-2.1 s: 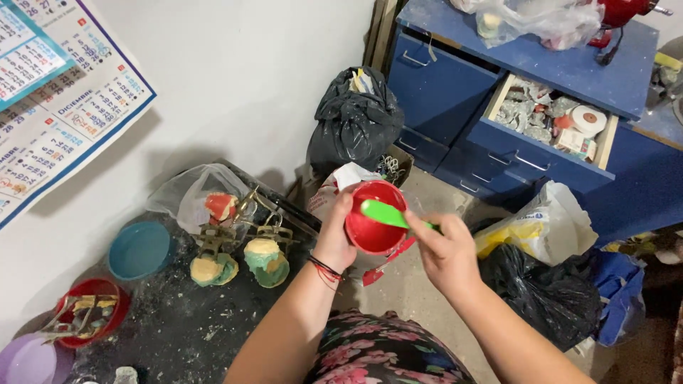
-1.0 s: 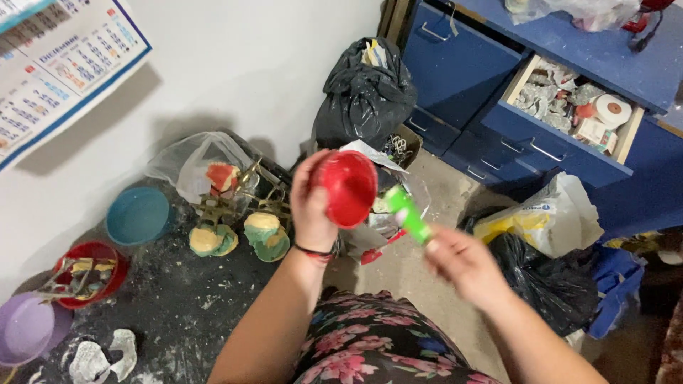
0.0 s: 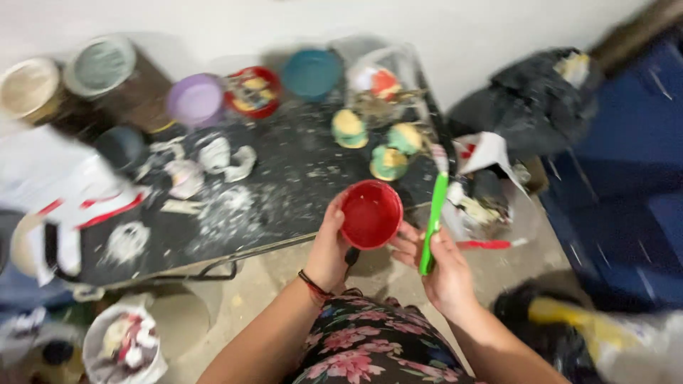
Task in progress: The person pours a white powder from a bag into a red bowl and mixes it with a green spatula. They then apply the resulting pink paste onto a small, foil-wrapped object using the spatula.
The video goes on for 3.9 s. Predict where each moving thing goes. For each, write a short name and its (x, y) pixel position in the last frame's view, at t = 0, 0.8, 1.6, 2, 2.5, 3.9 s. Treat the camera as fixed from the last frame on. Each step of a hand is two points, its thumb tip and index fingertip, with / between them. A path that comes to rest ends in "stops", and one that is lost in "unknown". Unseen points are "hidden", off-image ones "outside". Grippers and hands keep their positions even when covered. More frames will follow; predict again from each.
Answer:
red mixing bowl: (370, 214) (250, 201) stops
green spatula: (435, 213) (312, 183) (321, 188) (326, 187) (307, 190) hidden
white and red powder bag: (62, 179) (62, 179) (62, 179) (62, 179) outside (321, 182)
left hand: (344, 205)/(353, 187) (226, 203)/(241, 198) (169, 228)/(180, 213) (5, 154)/outside outside (240, 185)/(228, 184)
right hand: (437, 233)/(423, 238) (310, 191)/(305, 193) (339, 192)/(336, 182) (332, 173)/(347, 194) (323, 194)/(334, 196) (344, 205)/(355, 182)

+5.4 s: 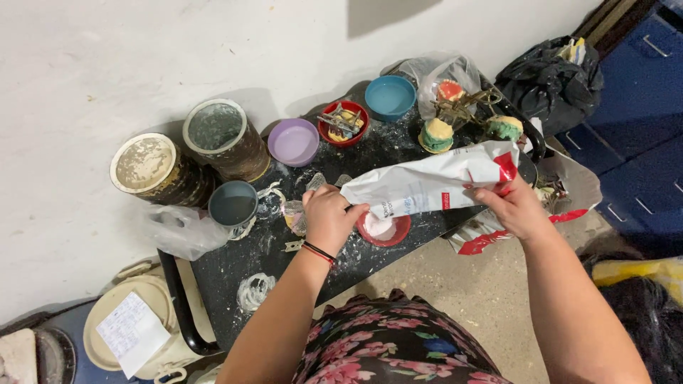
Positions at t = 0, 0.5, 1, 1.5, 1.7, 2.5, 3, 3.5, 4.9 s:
red mixing bowl: (383, 224) (383, 224) (383, 224) (383, 224) (383, 224) (383, 224) (383, 224) (350, 241) (347, 231)
white and red powder bag: (430, 182) (436, 181) (439, 180) (440, 182) (435, 180) (463, 187) (436, 160) (210, 253) (208, 223)
metal articulator with yellow dental casts: (343, 123) (343, 123) (343, 123) (343, 123) (343, 123) (343, 123) (343, 123) (343, 123) (349, 107)
left hand: (369, 207)/(350, 210) (371, 204)/(353, 206) (372, 201)/(354, 205) (371, 199)/(360, 199) (372, 206)/(355, 206) (406, 177)/(395, 169) (379, 126)/(415, 106) (164, 247)/(168, 244) (361, 108)/(336, 97)
right hand: (477, 195)/(477, 178) (483, 197)/(483, 177) (483, 194)/(483, 176) (475, 196)/(474, 179) (478, 192)/(480, 176) (474, 219)/(474, 206) (431, 215)/(422, 208) (374, 224)/(368, 219) (351, 72)/(349, 84)

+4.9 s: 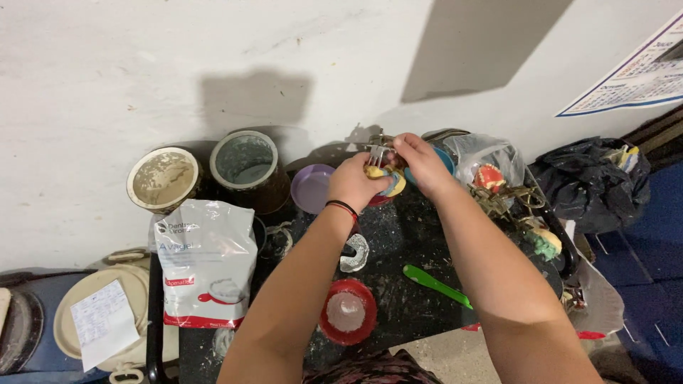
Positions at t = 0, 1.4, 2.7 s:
metal articulator with yellow dental casts: (383, 171) (407, 176) (410, 189)
left hand: (396, 182)/(373, 159) (405, 186)/(383, 180) (421, 203)/(390, 200)
right hand: (396, 141)/(390, 150) (418, 154)/(406, 157) (422, 176)/(414, 165)

